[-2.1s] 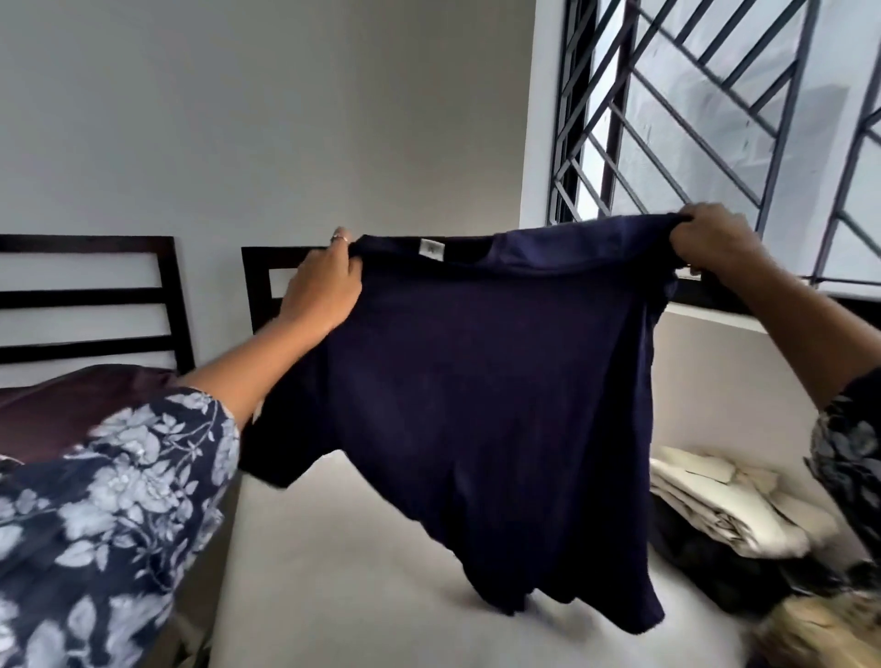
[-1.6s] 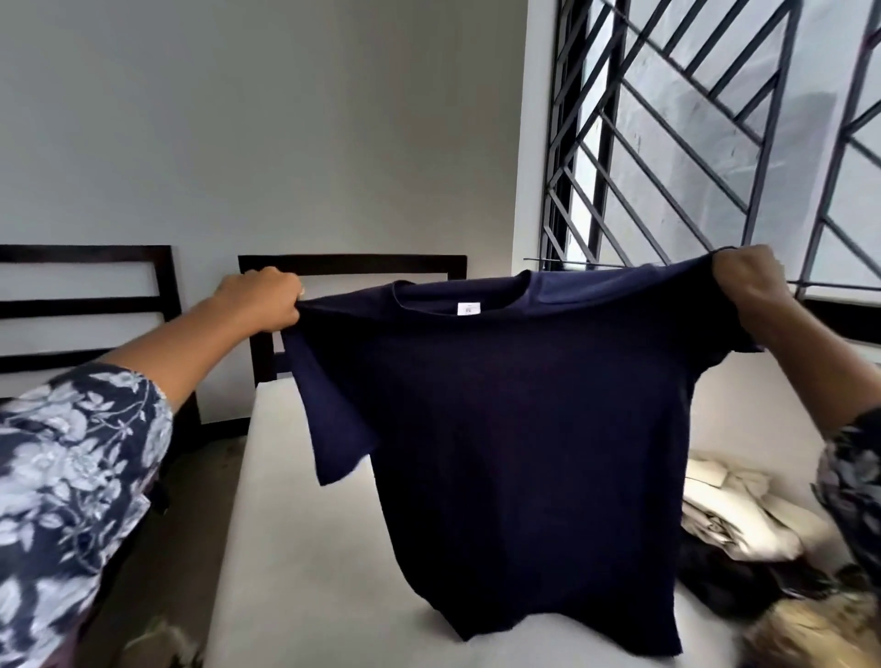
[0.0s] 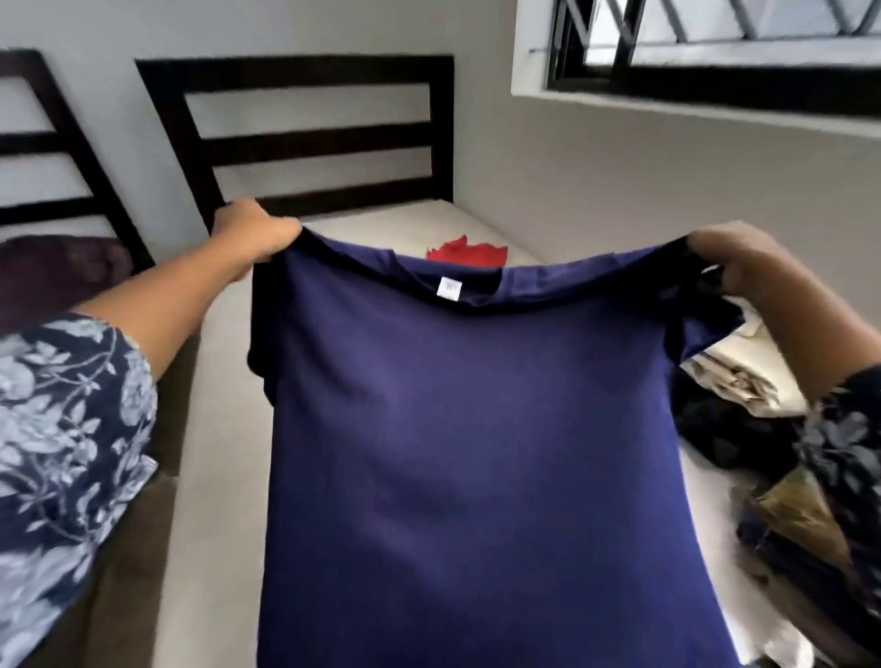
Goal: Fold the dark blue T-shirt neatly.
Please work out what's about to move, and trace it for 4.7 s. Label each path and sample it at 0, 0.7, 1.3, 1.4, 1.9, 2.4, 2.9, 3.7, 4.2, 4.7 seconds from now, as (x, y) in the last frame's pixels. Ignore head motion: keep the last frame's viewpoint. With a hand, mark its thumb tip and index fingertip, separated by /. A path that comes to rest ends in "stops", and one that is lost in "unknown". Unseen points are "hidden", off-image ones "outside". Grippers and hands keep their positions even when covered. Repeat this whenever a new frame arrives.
dark blue T-shirt: (475, 482) (472, 492) (507, 543) (485, 545) (501, 542) (562, 540) (551, 562) (557, 585) (541, 569) (550, 554)
left hand: (296, 225)/(273, 235) (369, 377)/(351, 354) (325, 422)/(317, 424) (314, 411)/(314, 413) (345, 346)/(351, 325) (450, 421)/(445, 399) (439, 494)/(440, 459) (549, 495)/(545, 461) (604, 439)/(599, 419) (613, 423)/(595, 403)
right hand: (677, 244)/(685, 245) (566, 390)/(574, 385) (338, 605)/(370, 606) outside/(352, 638) (394, 647)/(407, 619) outside/(530, 627) outside outside/(740, 662) outside outside

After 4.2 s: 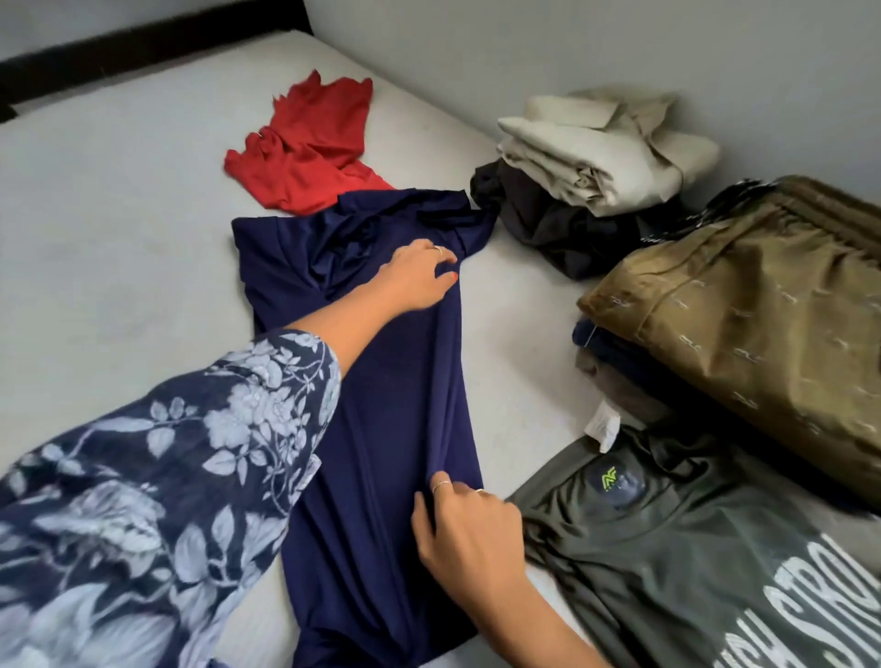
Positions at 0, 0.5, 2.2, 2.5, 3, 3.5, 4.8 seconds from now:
dark blue T-shirt: (385, 413) (407, 393) hidden hidden (295, 462) (297, 477) (296, 370)
left hand: (452, 274)/(452, 254) (475, 258)/(460, 241) unknown

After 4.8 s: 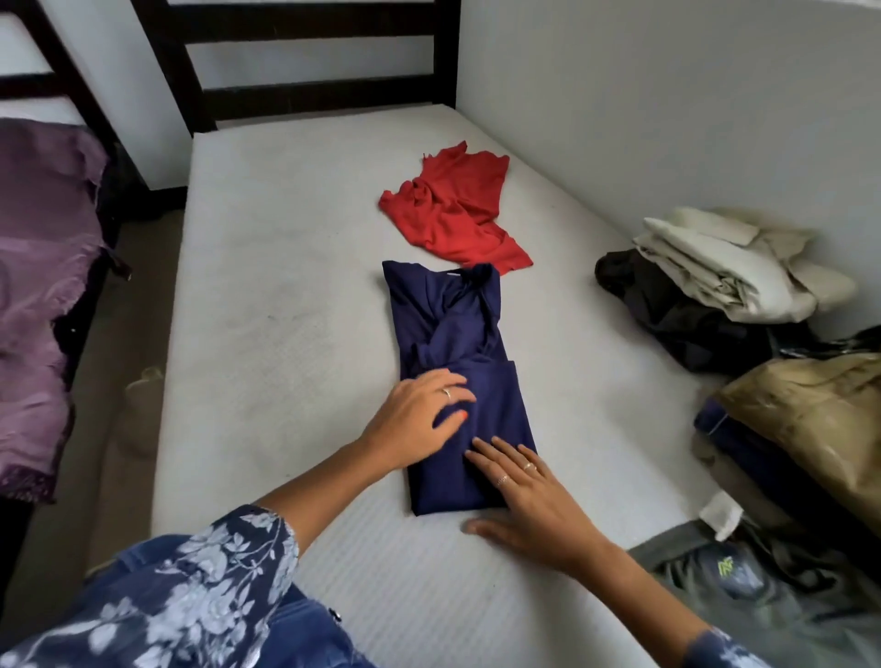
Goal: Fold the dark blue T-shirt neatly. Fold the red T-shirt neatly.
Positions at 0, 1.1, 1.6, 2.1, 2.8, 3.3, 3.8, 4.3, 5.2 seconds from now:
dark blue T-shirt: (461, 386) (459, 378) (454, 370) (602, 406) (831, 573) (798, 578) stops
left hand: (464, 410)/(475, 392) (423, 377)/(431, 394) (440, 384)/(434, 384) (491, 341)/(490, 354) (685, 476)/(661, 487) (630, 484)/(604, 486) (491, 368)/(471, 328) (430, 331)/(422, 286) (426, 325)/(413, 293)
right hand: (466, 515)/(469, 456) (450, 310)/(452, 300) (466, 436)/(454, 386) (657, 372)/(655, 386) outside outside (548, 378)/(556, 349) (488, 318)/(493, 295) (462, 293)/(463, 294)

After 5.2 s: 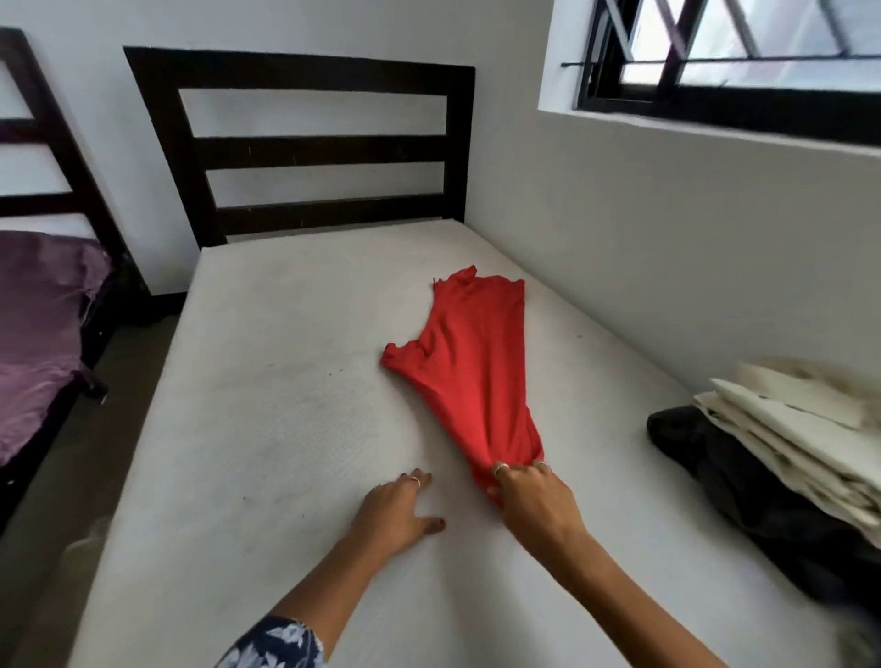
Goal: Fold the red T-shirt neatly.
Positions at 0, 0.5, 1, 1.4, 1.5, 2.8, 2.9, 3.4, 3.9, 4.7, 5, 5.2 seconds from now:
red collared T-shirt: (471, 365) (470, 599) outside outside outside (457, 466) (430, 472) (340, 569) (390, 485) outside (379, 586) outside
left hand: (447, 520)/(429, 465) (400, 594)/(380, 639) outside outside outside (231, 169)/(293, 159) outside outside outside unknown
right hand: (494, 480)/(494, 474) outside outside outside outside outside outside (367, 18)/(283, 67) outside/(770, 111) unknown

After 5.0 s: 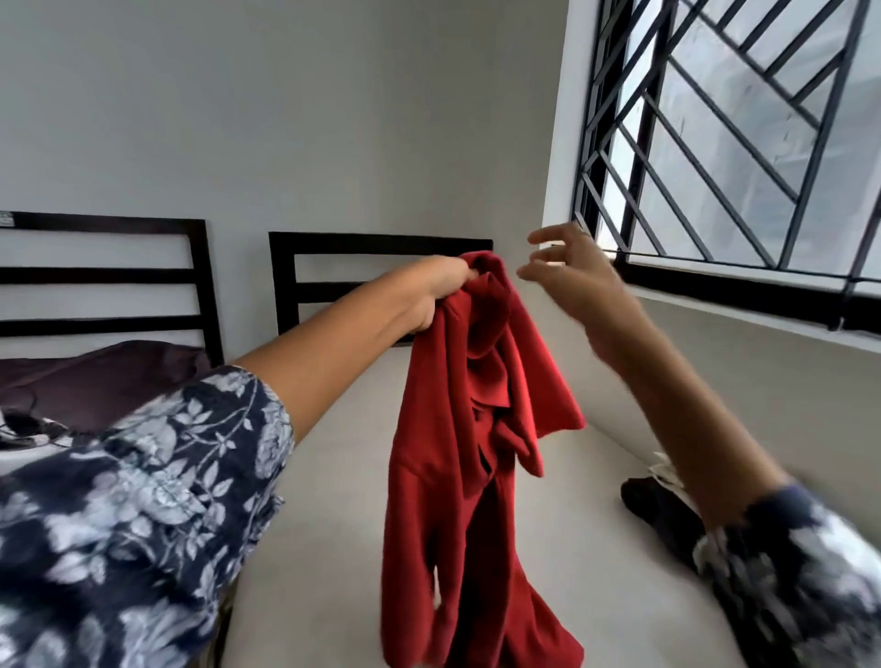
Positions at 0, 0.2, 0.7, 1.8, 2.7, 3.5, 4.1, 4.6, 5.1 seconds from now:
red collared T-shirt: (468, 455) (469, 472) (533, 384) (538, 397) (550, 434) (472, 553) (497, 613) (493, 624) (463, 613)
left hand: (486, 279)/(492, 297) (467, 277)/(482, 271) (371, 200)/(365, 225) (356, 229)/(296, 219) (362, 149)/(323, 146) (406, 502)/(398, 479) (363, 659)/(313, 642) outside outside
right hand: (521, 262)/(523, 248) (441, 339)/(492, 327) (629, 234)/(629, 228) (811, 179)/(802, 159) (842, 90)/(837, 97) (514, 518)/(523, 512) outside outside (437, 567)/(449, 542)

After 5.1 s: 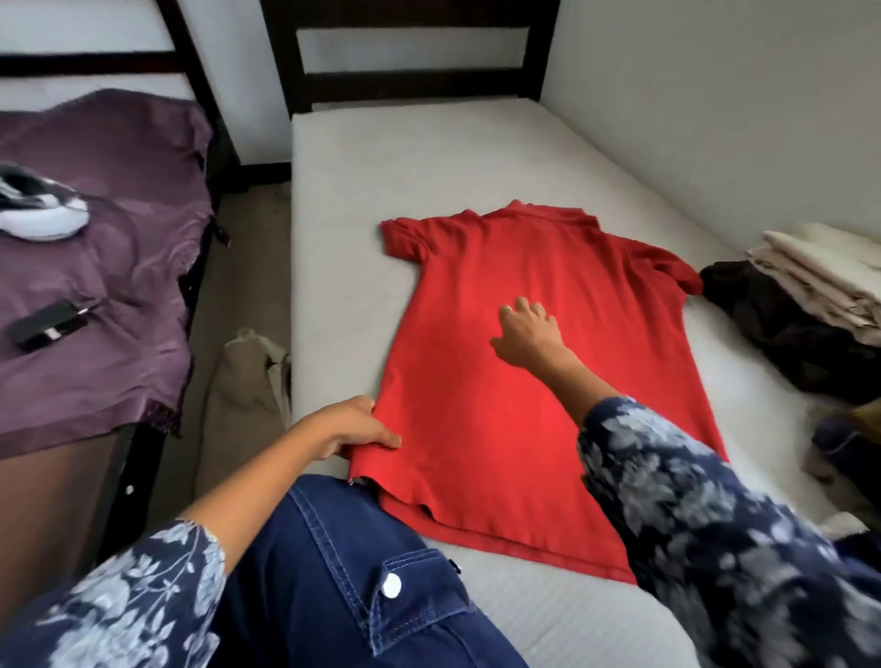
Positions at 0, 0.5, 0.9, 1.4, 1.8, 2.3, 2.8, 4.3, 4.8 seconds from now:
red collared T-shirt: (523, 379) (493, 340) (527, 332) (570, 381) (592, 381) (603, 401) (607, 395) (537, 348) (536, 334)
left hand: (402, 446)/(392, 425) (403, 441)/(418, 378) (509, 433)/(513, 359) (570, 564)/(547, 502) (621, 565)/(642, 531) (645, 385)/(647, 370) (686, 323)/(684, 308) (513, 246)/(498, 247) (489, 220)/(479, 228)
right hand: (494, 338)/(506, 316) (412, 270)/(413, 263) (480, 217)/(477, 208) (548, 298)/(564, 278) (574, 389)/(581, 366) (700, 486)/(726, 467) (643, 476)/(645, 462) (530, 380)/(538, 390) (541, 394)/(550, 415)

